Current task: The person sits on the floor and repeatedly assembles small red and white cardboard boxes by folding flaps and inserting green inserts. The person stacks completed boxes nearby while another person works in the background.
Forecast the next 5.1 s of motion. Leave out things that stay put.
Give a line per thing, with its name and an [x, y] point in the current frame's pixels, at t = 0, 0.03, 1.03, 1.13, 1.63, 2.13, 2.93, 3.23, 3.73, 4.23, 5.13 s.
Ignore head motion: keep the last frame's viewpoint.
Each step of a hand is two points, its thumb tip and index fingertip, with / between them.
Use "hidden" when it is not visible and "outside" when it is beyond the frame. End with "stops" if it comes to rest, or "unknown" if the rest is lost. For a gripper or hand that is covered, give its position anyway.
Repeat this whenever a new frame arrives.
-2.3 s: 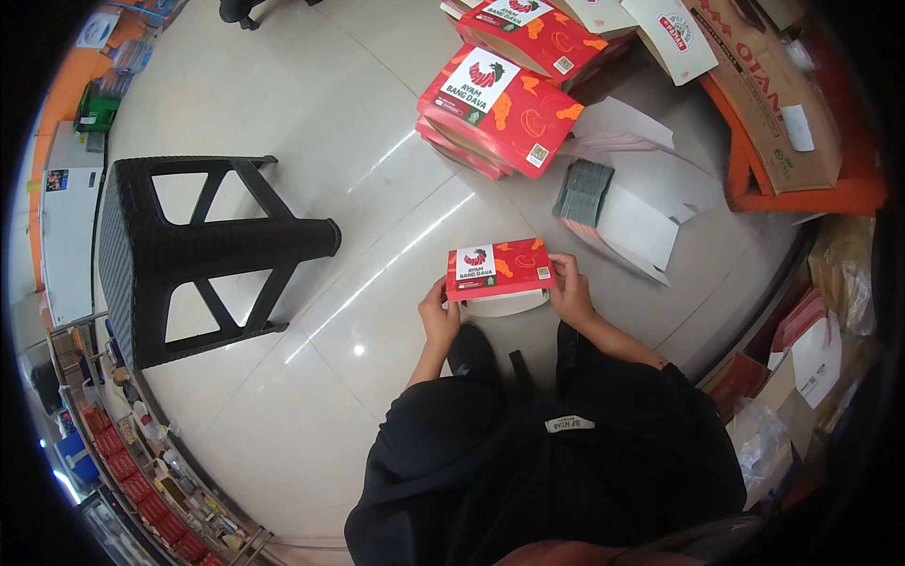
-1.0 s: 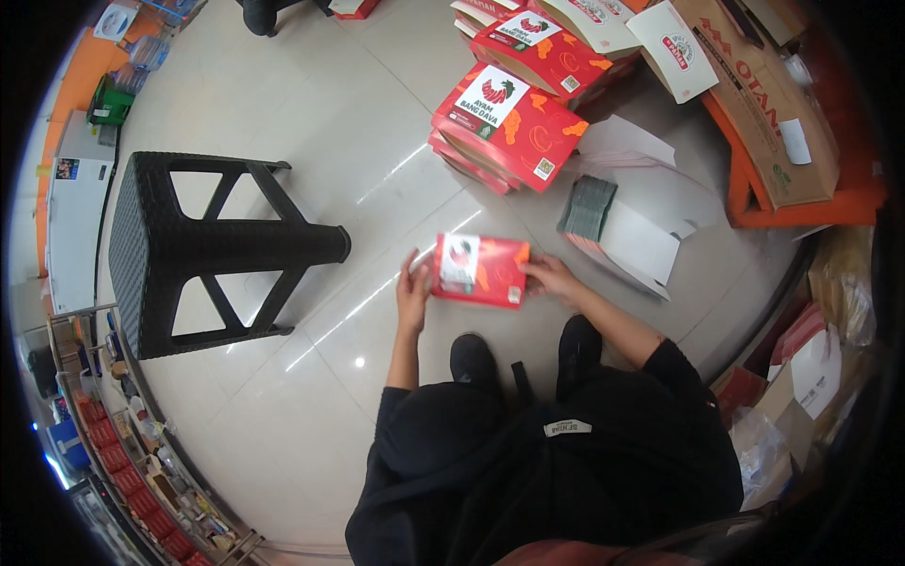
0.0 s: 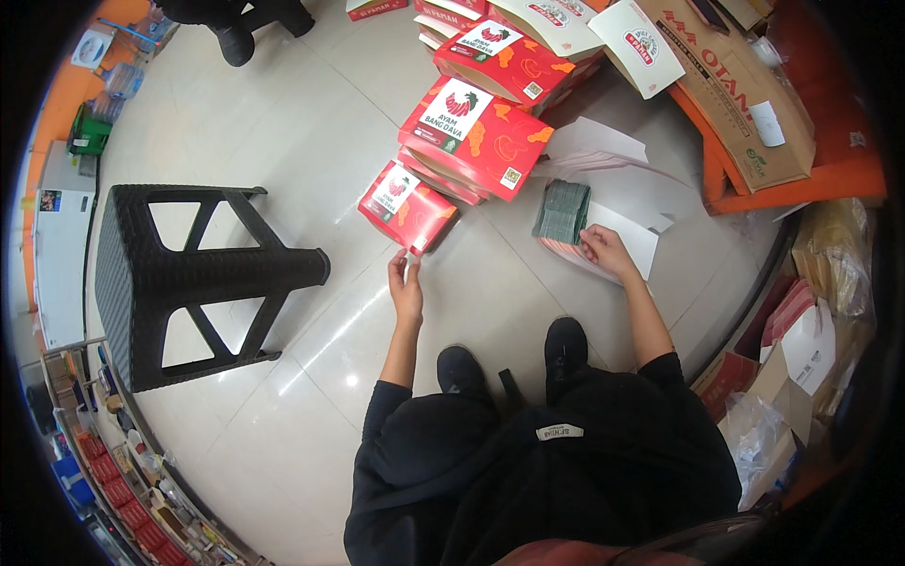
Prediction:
red printed cardboard food box: [617, 226] [617, 226] [497, 299] [493, 297] [466, 323] [453, 312] [450, 312] [446, 312] [479, 289] [498, 291] [493, 290]
left hand: [414, 262]/[405, 252] [418, 263]/[409, 252] [461, 302]/[467, 301] [464, 304]/[455, 311] [507, 323]/[503, 323] [489, 309]/[494, 305] [479, 303]/[476, 303] [483, 304]/[482, 305] [492, 312]/[503, 310] [490, 329]/[485, 310] [487, 345]/[493, 314]
right hand: [581, 232]/[585, 244] [582, 232]/[585, 244] [531, 300]/[523, 286] [519, 295]/[515, 287] [499, 307]/[497, 326] [537, 302]/[539, 290] [513, 306]/[511, 300] [509, 315]/[499, 309] [550, 235]/[536, 239] [517, 284]/[523, 277] [500, 296]/[502, 291]

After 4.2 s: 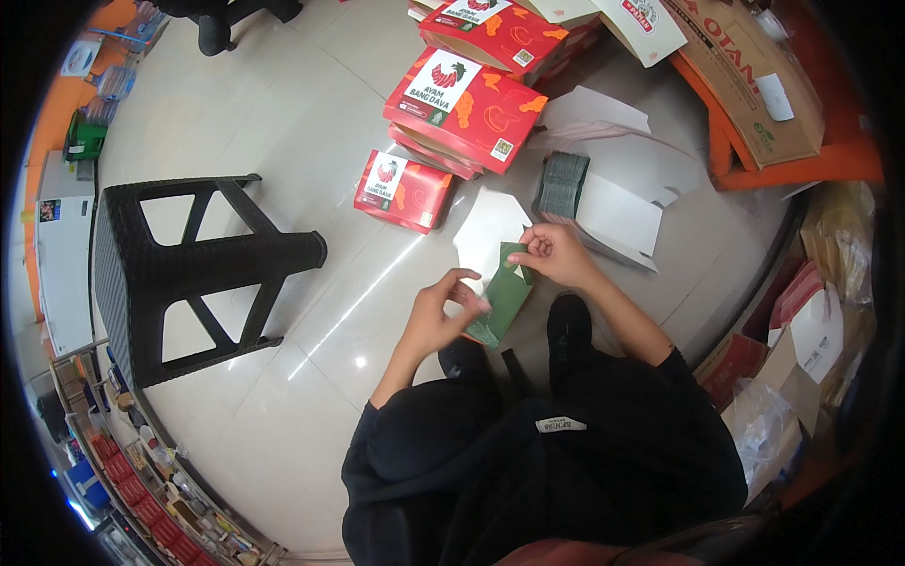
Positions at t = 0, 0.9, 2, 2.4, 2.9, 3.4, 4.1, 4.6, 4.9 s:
red printed cardboard food box: [495, 269] [487, 270] [501, 292] [495, 289] [501, 296] [496, 293] [494, 267] stops
left hand: [487, 308]/[483, 288] [485, 324]/[490, 292] [440, 275]/[468, 265] [465, 272]/[456, 258] [457, 269]/[460, 263] [440, 291]/[428, 285] [459, 298]/[452, 276] [463, 285]/[455, 275] [465, 296]/[452, 273]
right hand: [515, 261]/[522, 253] [499, 274]/[500, 268] [514, 253]/[513, 255] [515, 255]/[510, 243] [509, 260]/[505, 259] [538, 258]/[543, 258] [549, 270]/[542, 238] [537, 282]/[534, 242] [536, 286]/[532, 242]

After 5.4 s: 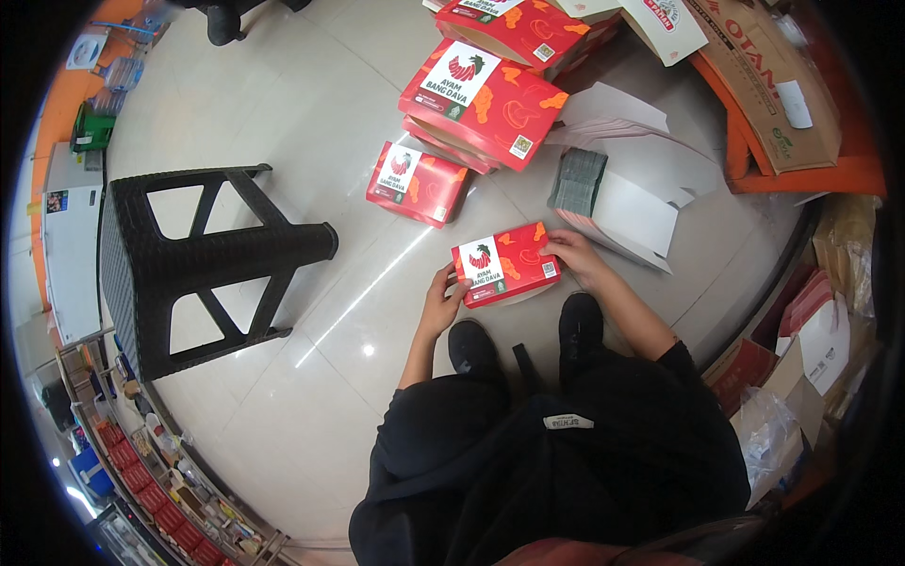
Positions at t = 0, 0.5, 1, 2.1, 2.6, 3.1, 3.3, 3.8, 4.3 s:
red printed cardboard food box: [506, 265] [502, 264] [402, 170] stops
red printed cardboard food box: [635, 207] [635, 207] [635, 207] [522, 264] [497, 256] [482, 284] [474, 281] [472, 283] [513, 292]
left hand: [468, 281]/[459, 262] [466, 280]/[456, 261] [387, 223]/[378, 210] [464, 278]/[468, 259] [491, 287]/[461, 292] [496, 279]/[499, 270] [491, 273]/[493, 264] [494, 274]/[493, 268] [505, 312]/[517, 267]
right hand: [541, 249]/[540, 240] [537, 259]/[544, 240] [494, 229]/[508, 208] [608, 248]/[601, 249] [518, 262]/[515, 263] [551, 256]/[545, 245] [540, 271]/[538, 255] [536, 279]/[521, 265] [539, 240]/[520, 242]

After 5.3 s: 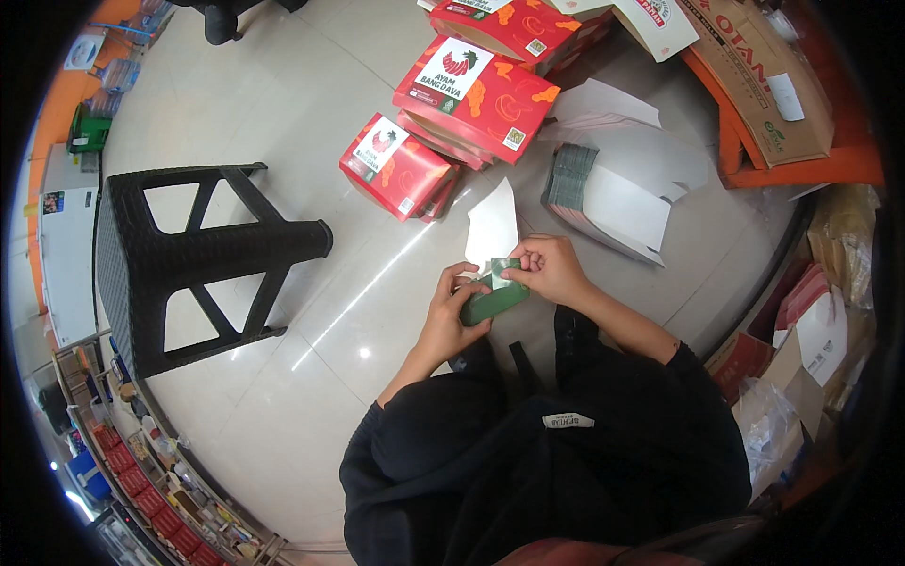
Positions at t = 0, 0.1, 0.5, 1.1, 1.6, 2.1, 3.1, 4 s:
left hand: [488, 319]/[486, 291] [487, 317]/[488, 290] [494, 317]/[502, 289] [415, 251]/[424, 240] [470, 240]/[467, 226] [464, 245]/[458, 235] [450, 257]/[443, 253] [453, 277]/[447, 262]
right hand: [508, 273]/[516, 261] [509, 273]/[514, 260] [545, 262]/[541, 257] [537, 238]/[530, 243] [527, 241]/[528, 245] [515, 239]/[508, 227] [548, 236]/[554, 229] [546, 270]/[533, 247]

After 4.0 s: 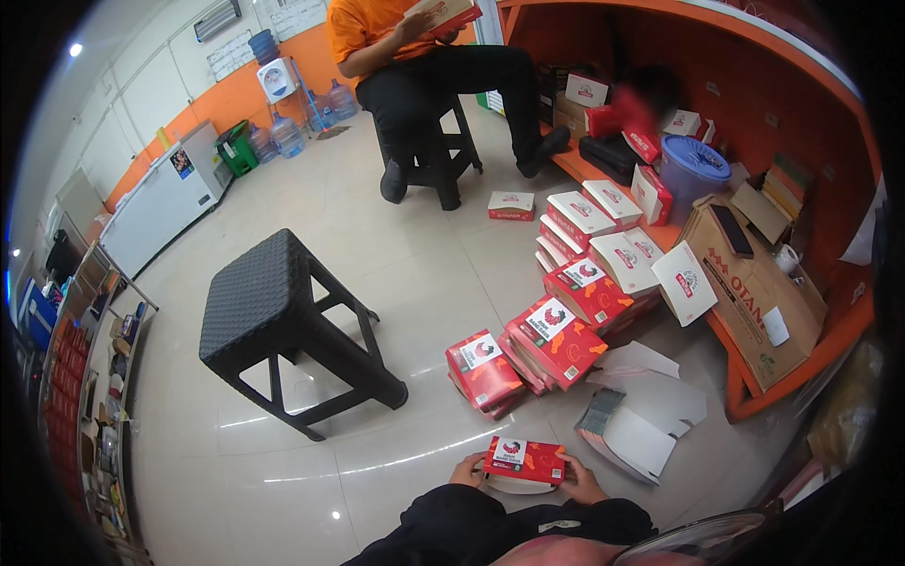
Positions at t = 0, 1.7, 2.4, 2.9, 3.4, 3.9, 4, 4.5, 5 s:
red printed cardboard food box: [523, 463] [478, 351] stops
left hand: [486, 466]/[486, 455] [445, 361]/[429, 356] [447, 409]/[442, 404] [453, 419]/[450, 414] [537, 450]/[540, 442] [534, 458]/[536, 452] [530, 457]/[532, 450] [543, 452]/[546, 439] [601, 447]/[589, 411]
right hand: [562, 477]/[558, 458] [599, 430]/[608, 435] [605, 425]/[608, 429] [613, 413]/[614, 419] [609, 419]/[608, 422] [607, 429]/[620, 421] [645, 422]/[666, 416] [662, 452]/[675, 457] [695, 427]/[696, 425]

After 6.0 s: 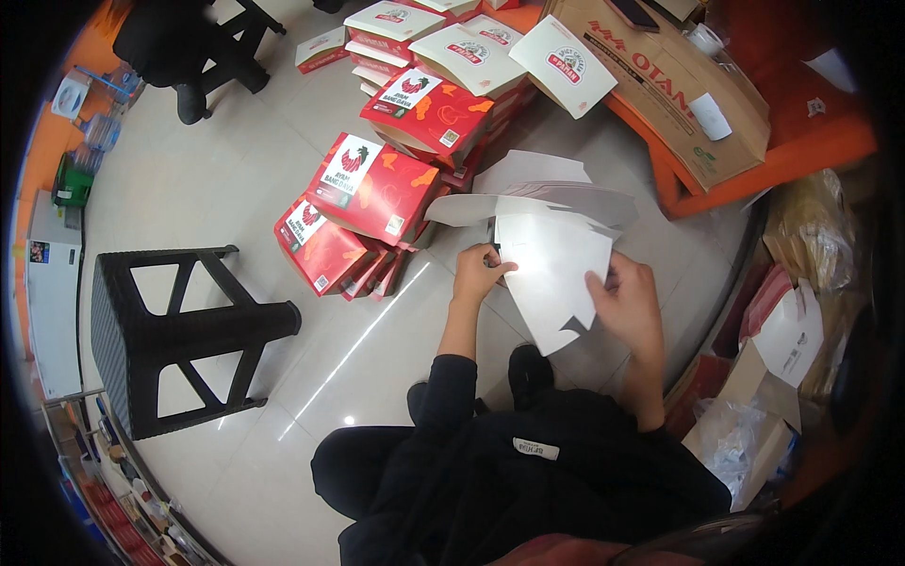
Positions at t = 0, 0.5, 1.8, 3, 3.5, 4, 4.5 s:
unfolded cardboard box blank: [552, 258] [513, 270] [477, 329] [575, 279] stops
left hand: [513, 266]/[494, 264] [516, 263]/[507, 262] [482, 336]/[477, 319] [414, 308]/[418, 313] [470, 278]/[470, 284] [459, 278]/[456, 283] [451, 282]/[451, 289]
right hand: [594, 275]/[595, 266] [534, 313]/[543, 309] [513, 254]/[517, 268] [635, 268]/[626, 289] [630, 275]/[616, 286] [634, 279]/[618, 270] [629, 276]/[616, 267]

